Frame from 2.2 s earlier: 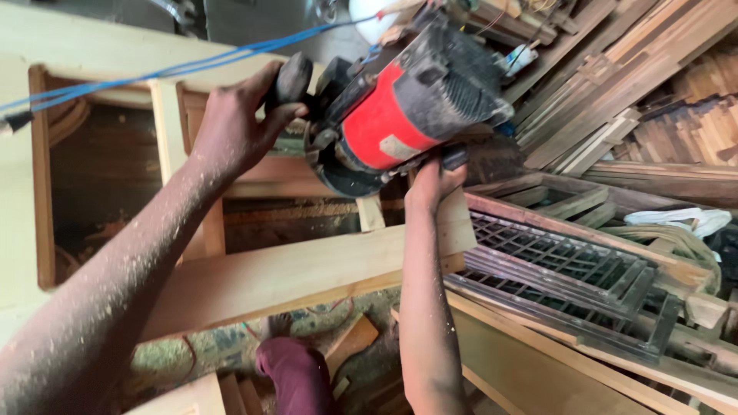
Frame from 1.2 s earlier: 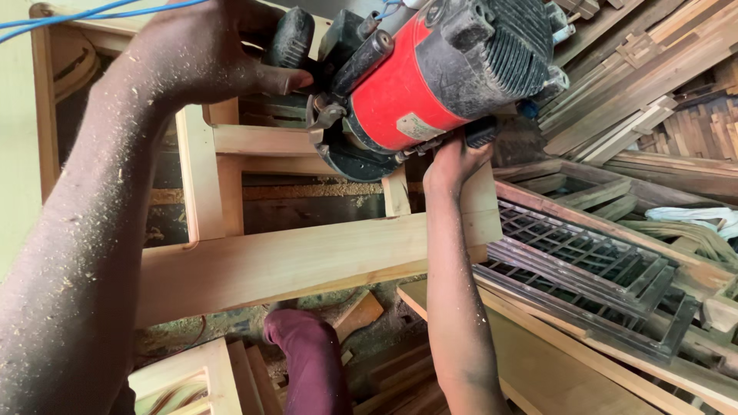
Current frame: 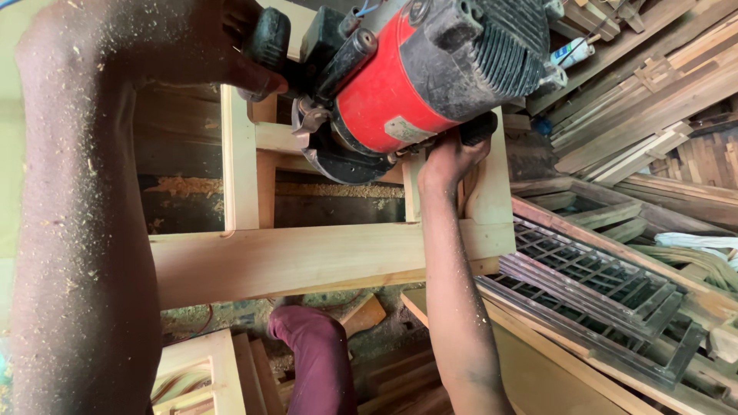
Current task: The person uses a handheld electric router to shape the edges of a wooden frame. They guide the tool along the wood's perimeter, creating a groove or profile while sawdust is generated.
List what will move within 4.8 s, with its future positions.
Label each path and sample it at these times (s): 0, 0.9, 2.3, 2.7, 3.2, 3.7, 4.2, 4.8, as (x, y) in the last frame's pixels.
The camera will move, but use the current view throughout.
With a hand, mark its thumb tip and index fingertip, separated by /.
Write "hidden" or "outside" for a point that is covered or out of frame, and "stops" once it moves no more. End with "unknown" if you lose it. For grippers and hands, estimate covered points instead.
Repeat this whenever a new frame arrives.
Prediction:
left hand: (266, 94)/(253, 37) (213, 85)/(190, 23) (175, 63)/(173, 32) (232, 246)/(247, 181) (335, 271)/(283, 202) (322, 260)/(265, 162) (273, 238)/(234, 206) (215, 10)/(198, 19)
right hand: (455, 116)/(466, 108) (435, 100)/(440, 98) (394, 94)/(408, 94) (386, 100)/(394, 98) (378, 99)/(386, 108) (377, 95)/(388, 104) (381, 102)/(392, 100) (389, 104)/(404, 101)

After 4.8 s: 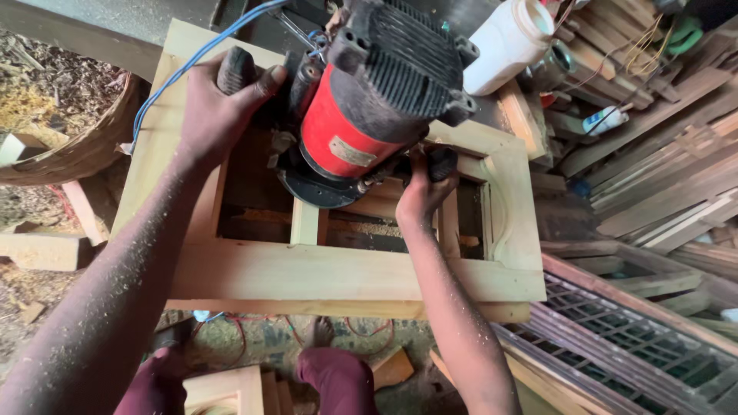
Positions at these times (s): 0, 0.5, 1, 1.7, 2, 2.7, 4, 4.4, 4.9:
left hand: (282, 76)/(269, 83) (275, 119)/(248, 133) (284, 141)/(264, 119) (301, 138)/(294, 118) (306, 142)/(281, 127) (305, 119)/(292, 112) (285, 85)/(265, 55) (302, 61)/(297, 53) (283, 79)/(272, 74)
right hand: (418, 153)/(432, 151) (489, 181)/(476, 148) (460, 186)/(472, 172) (445, 210)/(453, 206) (428, 203)/(429, 204) (442, 172)/(459, 172) (437, 172)/(443, 173) (413, 216)/(425, 222) (431, 200)/(449, 194)

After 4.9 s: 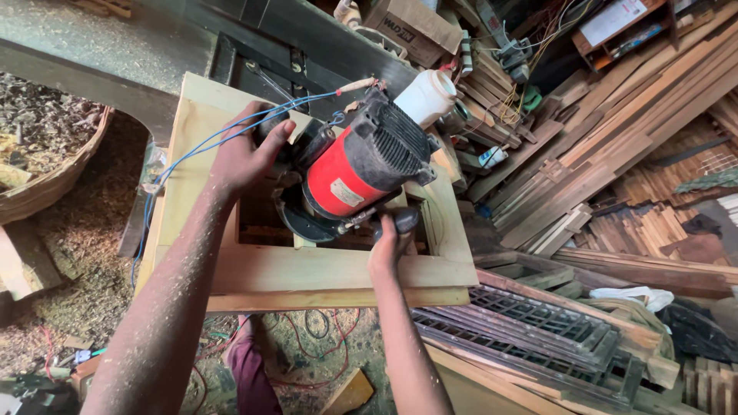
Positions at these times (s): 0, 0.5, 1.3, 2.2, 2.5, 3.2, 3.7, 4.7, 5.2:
left hand: (291, 127)/(277, 124) (293, 153)/(274, 138) (291, 165)/(278, 159) (306, 164)/(300, 164) (311, 171)/(303, 173) (312, 176)/(300, 178) (312, 183)/(300, 183) (305, 184)/(293, 181) (307, 181)/(294, 177)
right hand: (388, 215)/(400, 210) (385, 193)/(397, 183) (386, 197)/(389, 197) (386, 197)/(391, 197) (388, 198)/(394, 207) (389, 201)/(394, 208) (385, 205)/(391, 213) (388, 207)/(395, 217) (394, 217)/(399, 222)

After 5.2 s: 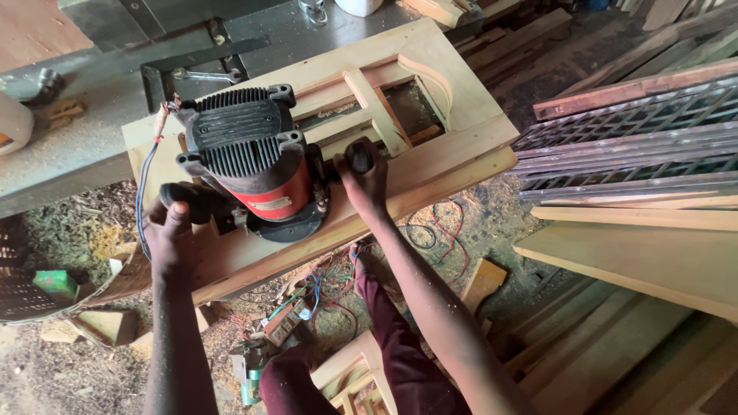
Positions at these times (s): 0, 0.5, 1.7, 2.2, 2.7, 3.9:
left hand: (180, 207)/(194, 198) (163, 165)/(183, 150) (182, 192)/(182, 205) (159, 161)/(171, 159) (161, 162)/(172, 168) (160, 163)/(172, 166)
right hand: (337, 158)/(348, 160) (338, 187)/(350, 189) (344, 125)/(351, 115) (337, 155)/(344, 152) (339, 154)/(348, 156) (337, 151)/(344, 151)

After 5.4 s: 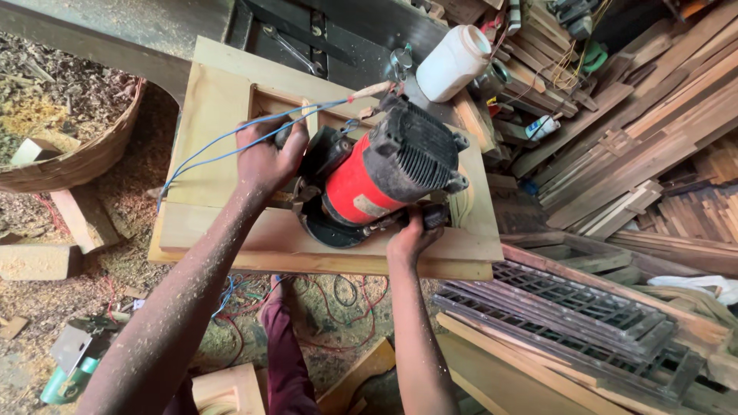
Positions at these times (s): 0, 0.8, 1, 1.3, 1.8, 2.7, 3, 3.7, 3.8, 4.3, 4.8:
left hand: (302, 122)/(299, 130) (293, 84)/(284, 105) (292, 79)/(282, 100) (290, 79)/(280, 99) (291, 89)/(278, 102) (283, 111)/(267, 124) (283, 117)/(264, 126) (276, 126)/(267, 124) (276, 129)/(266, 126) (272, 136)/(263, 123) (269, 135)/(260, 138)
right hand: (416, 206)/(425, 203) (411, 189)/(428, 186) (409, 188)/(426, 186) (402, 188)/(406, 189) (398, 184)/(401, 189) (401, 196)/(413, 192) (400, 197)/(409, 194) (397, 201)/(411, 196) (396, 202)/(409, 197) (397, 205)/(411, 197) (399, 201)/(422, 197)

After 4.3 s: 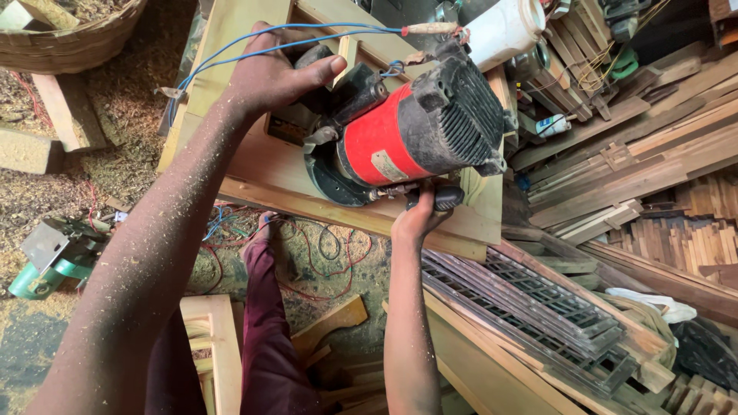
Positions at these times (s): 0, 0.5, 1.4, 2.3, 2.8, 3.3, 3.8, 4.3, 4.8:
left hand: (339, 67)/(328, 50) (334, 65)/(318, 67) (339, 54)/(329, 47) unknown
right hand: (428, 182)/(443, 177) (429, 178)/(450, 181) (435, 164)/(448, 158) (437, 158)/(453, 157) (436, 172)/(447, 167) (437, 179)/(450, 173) (433, 182)/(449, 173) (426, 183)/(441, 175) (427, 164)/(434, 162)

